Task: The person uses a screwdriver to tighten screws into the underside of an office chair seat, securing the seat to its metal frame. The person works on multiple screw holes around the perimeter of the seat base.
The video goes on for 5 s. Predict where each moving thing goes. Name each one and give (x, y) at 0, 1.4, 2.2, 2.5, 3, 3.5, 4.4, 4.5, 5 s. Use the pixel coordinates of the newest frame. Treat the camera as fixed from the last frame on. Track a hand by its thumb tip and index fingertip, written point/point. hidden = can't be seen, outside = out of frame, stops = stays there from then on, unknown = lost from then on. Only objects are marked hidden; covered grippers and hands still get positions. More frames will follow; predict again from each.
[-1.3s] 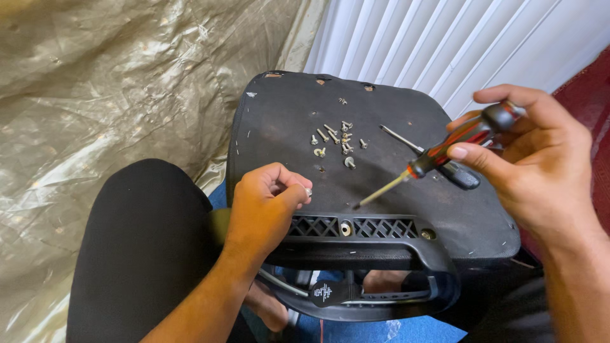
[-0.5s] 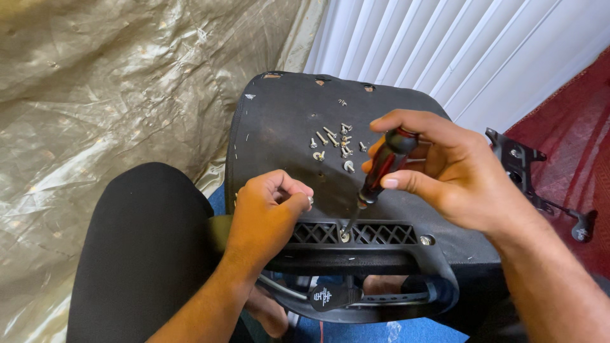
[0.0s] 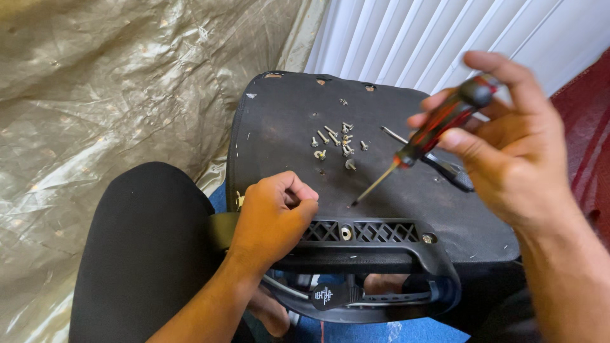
red and black screwdriver: (427, 136) (412, 172) (413, 176) (414, 172) (420, 168) stops
black-handled screwdriver: (434, 163) (434, 163) (434, 163) (434, 163) (434, 163) (435, 146) (484, 119) (488, 117) (491, 116)
left hand: (310, 199)/(310, 201) (322, 220)/(318, 219) (324, 196)/(319, 192) (320, 197)/(316, 194) (323, 206)/(319, 206) (327, 189)/(334, 184) (360, 236)/(367, 226) (358, 235)/(366, 227) (355, 245)/(368, 231)
right hand: (445, 135)/(468, 61) (419, 198)/(419, 178) (406, 202)/(406, 187) (411, 195)/(415, 175) (404, 194)/(404, 182) (457, 164)/(460, 147) (510, 131)/(530, 118) (515, 129)/(537, 117) (521, 128)/(547, 111)

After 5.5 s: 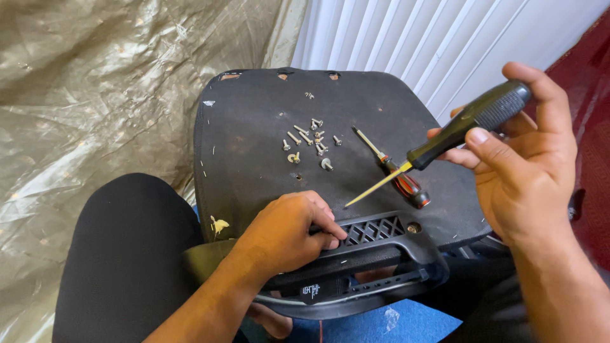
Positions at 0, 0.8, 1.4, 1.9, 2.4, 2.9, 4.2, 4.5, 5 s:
black-handled screwdriver: (440, 143) (406, 170) (428, 157) (426, 159) (417, 164) (422, 161) (420, 162) (419, 162) (412, 169)
left hand: (334, 245)/(343, 235) (333, 245)/(340, 236) (336, 243)/(337, 236) (339, 239)/(341, 231) (337, 246)/(344, 228) (342, 266)/(331, 215) (343, 243)/(335, 238) (345, 248)/(334, 241) (338, 251)/(344, 237)
right hand: (475, 133)/(511, 68) (432, 165)/(457, 79) (457, 154)/(487, 71) (452, 152)/(483, 68) (443, 158)/(472, 73) (446, 155)/(476, 72) (443, 154)/(471, 70) (443, 153)/(471, 68) (440, 162)/(462, 74)

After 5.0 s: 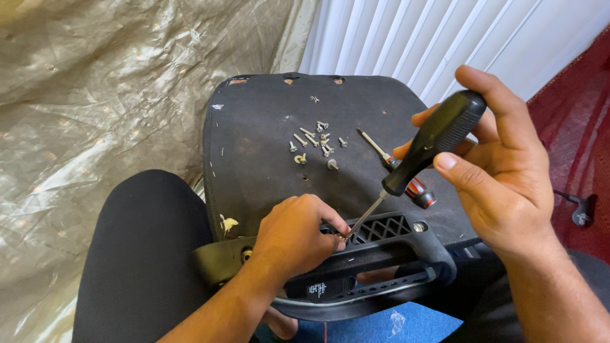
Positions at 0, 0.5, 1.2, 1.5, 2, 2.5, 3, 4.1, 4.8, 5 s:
black-handled screwdriver: (413, 164) (405, 164) (403, 171) (398, 176) (393, 176) (396, 169) (400, 170) (394, 168) (394, 166) (400, 170)
right hand: (441, 158)/(463, 72) (422, 164)/(452, 85) (419, 170)/(451, 97) (395, 177)/(424, 102) (405, 174)/(424, 100) (408, 159)/(429, 93) (411, 162)/(433, 93) (420, 155)/(425, 85) (417, 166)/(424, 85) (409, 162)/(428, 98)

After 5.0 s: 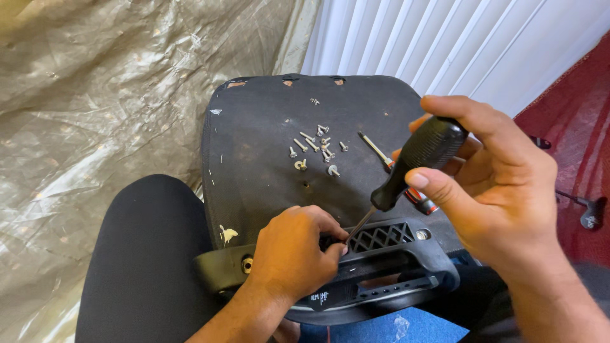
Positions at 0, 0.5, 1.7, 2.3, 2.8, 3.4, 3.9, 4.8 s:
right hand: (411, 170)/(430, 105) (420, 189)/(429, 97) (427, 179)/(432, 113) (411, 172)/(435, 115) (426, 160)/(442, 101) (401, 180)/(428, 109) (422, 165)/(427, 109) (430, 176)/(438, 96)

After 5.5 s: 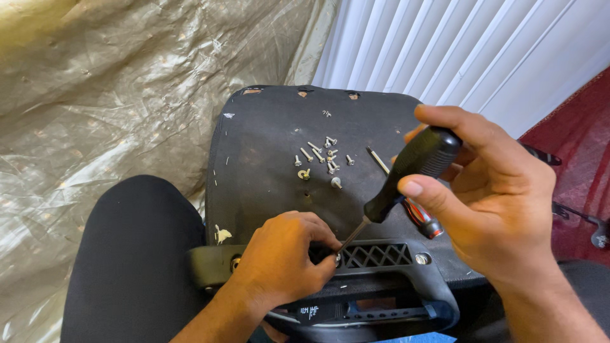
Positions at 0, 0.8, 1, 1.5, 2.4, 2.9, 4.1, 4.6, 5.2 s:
right hand: (404, 177)/(421, 108) (419, 177)/(426, 104) (398, 181)/(424, 111) (378, 192)/(406, 113) (397, 176)/(423, 102) (405, 182)/(422, 106) (376, 191)/(399, 121) (385, 185)/(412, 113) (384, 188)/(411, 123)

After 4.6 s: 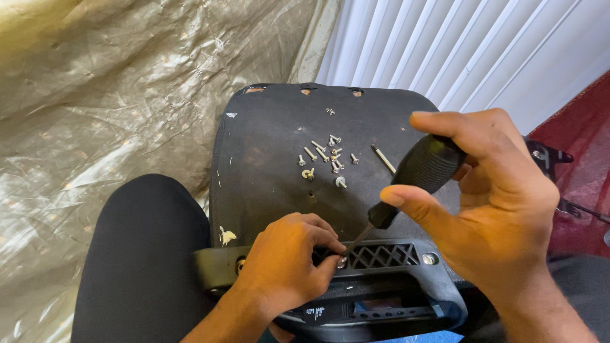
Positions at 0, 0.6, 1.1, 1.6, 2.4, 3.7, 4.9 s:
right hand: (391, 187)/(419, 113) (390, 190)/(419, 124) (391, 199)/(413, 123) (412, 189)/(410, 117) (392, 187)/(412, 118) (408, 173)/(435, 112) (418, 179)/(427, 106)

